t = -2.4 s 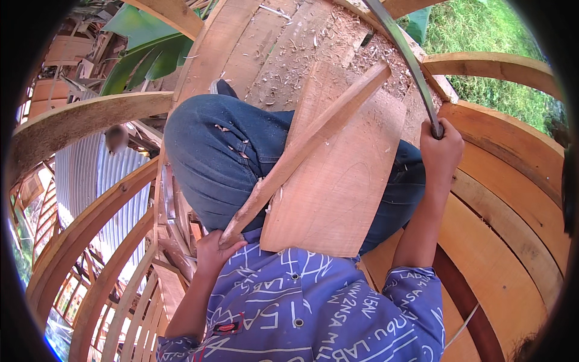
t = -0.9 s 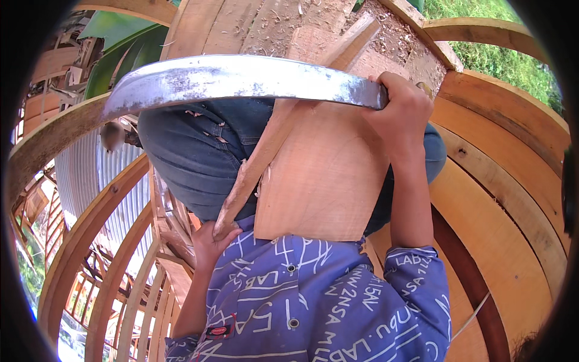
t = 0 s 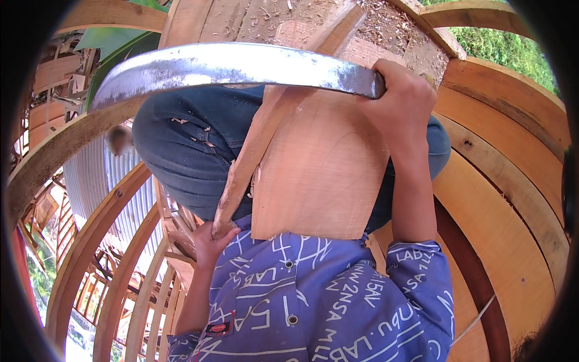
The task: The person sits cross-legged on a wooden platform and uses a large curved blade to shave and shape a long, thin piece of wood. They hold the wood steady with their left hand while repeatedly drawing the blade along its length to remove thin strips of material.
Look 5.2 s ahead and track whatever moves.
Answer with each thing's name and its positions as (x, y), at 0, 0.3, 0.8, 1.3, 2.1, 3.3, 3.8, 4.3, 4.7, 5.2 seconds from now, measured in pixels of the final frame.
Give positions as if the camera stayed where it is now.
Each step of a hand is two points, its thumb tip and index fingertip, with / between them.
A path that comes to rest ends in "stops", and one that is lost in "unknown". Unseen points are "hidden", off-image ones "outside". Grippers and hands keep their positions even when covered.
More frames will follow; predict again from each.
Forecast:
large curved machete: (262, 65) (282, 50) (422, 21) (259, 61) (286, 26) (270, 58) (278, 50) (285, 45) (292, 46) (321, 20)
long thin wooden stick: (274, 110) (280, 113) (284, 111) (263, 113) (257, 107) (244, 111) (248, 104) (261, 110) (260, 109) (244, 101)
right hand: (372, 81)/(381, 76) (390, 76)/(400, 70) (432, 76)/(438, 80) (371, 70)/(379, 66) (386, 69)/(394, 67) (368, 81)/(375, 76) (369, 73)/(381, 65) (383, 79)/(393, 69) (389, 77)/(398, 71) (391, 69)/(400, 64)

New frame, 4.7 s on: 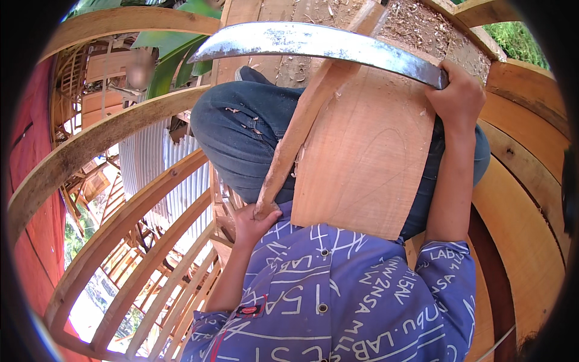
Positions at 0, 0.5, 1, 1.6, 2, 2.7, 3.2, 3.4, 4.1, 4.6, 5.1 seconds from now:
large curved machete: (333, 45) (357, 19) (379, 25) (367, 24) (415, 25) (295, 93) (303, 55) (346, 23) (301, 93) (309, 81) (314, 71)
long thin wooden stick: (309, 105) (294, 97) (291, 99) (297, 106) (303, 106) (292, 120) (305, 112) (307, 111) (296, 121) (300, 112) (302, 108)
right hand: (429, 75)/(437, 69) (430, 67)/(439, 62) (429, 65)/(436, 58) (431, 66)/(440, 63) (440, 68)/(446, 67) (389, 87)/(395, 77) (407, 76)/(414, 67) (417, 75)/(424, 66) (401, 84)/(406, 78) (408, 82)/(411, 74) (412, 78)/(422, 75)

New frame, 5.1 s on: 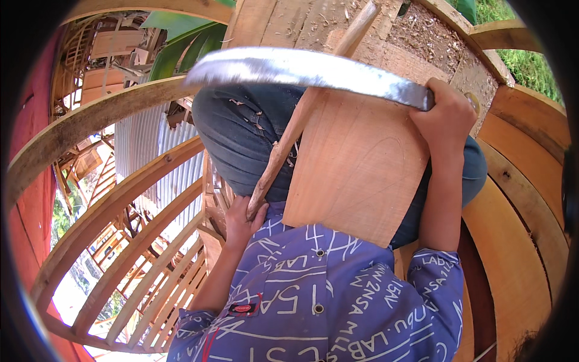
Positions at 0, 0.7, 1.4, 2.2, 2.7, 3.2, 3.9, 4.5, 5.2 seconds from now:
large curved machete: (326, 71) (323, 59) (339, 46) (314, 90) (324, 96) (323, 93) (337, 106) (352, 48) (328, 99)
long thin wooden stick: (306, 107) (315, 109) (303, 108) (299, 121) (314, 133) (310, 131) (284, 132) (296, 116) (302, 129)
left hand: (266, 205)/(255, 205) (264, 205)/(252, 202) (233, 193)/(238, 206) (251, 204)/(255, 224) (258, 202)/(253, 225) (255, 201)/(250, 224) (246, 197)/(256, 211) (247, 196)/(249, 213) (253, 192)/(258, 199)
right hand: (422, 92)/(432, 91) (424, 104)/(430, 93) (445, 99)/(450, 91) (418, 111)/(421, 99) (429, 116)/(436, 104) (424, 120)/(432, 107) (424, 119)/(431, 105) (438, 108)/(447, 98) (423, 118)/(432, 109)

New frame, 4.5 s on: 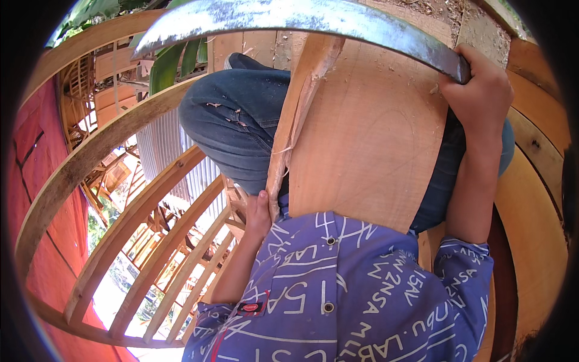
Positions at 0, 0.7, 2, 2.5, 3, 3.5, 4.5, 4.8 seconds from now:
large curved machete: (326, 16) (313, 78) (302, 116) (311, 68) outside (300, 11) outside (354, 27)
long thin wooden stick: (299, 100) (306, 112) (318, 84) (319, 98) (326, 82) (324, 84) (354, 89) (355, 79)
left hand: (261, 189)/(269, 204) (266, 184)/(274, 189) (266, 179)/(275, 178) (268, 176)/(279, 179) (269, 176)/(274, 168) (273, 177)/(281, 189) (284, 174)/(292, 185) (284, 176)/(292, 179)
right hand: (443, 66)/(451, 51) (426, 80)/(434, 68) (407, 83)/(419, 74) (429, 70)/(440, 67) (449, 57)/(461, 57) (443, 67)/(451, 62) (496, 67)/(506, 79) (473, 67)/(483, 68)

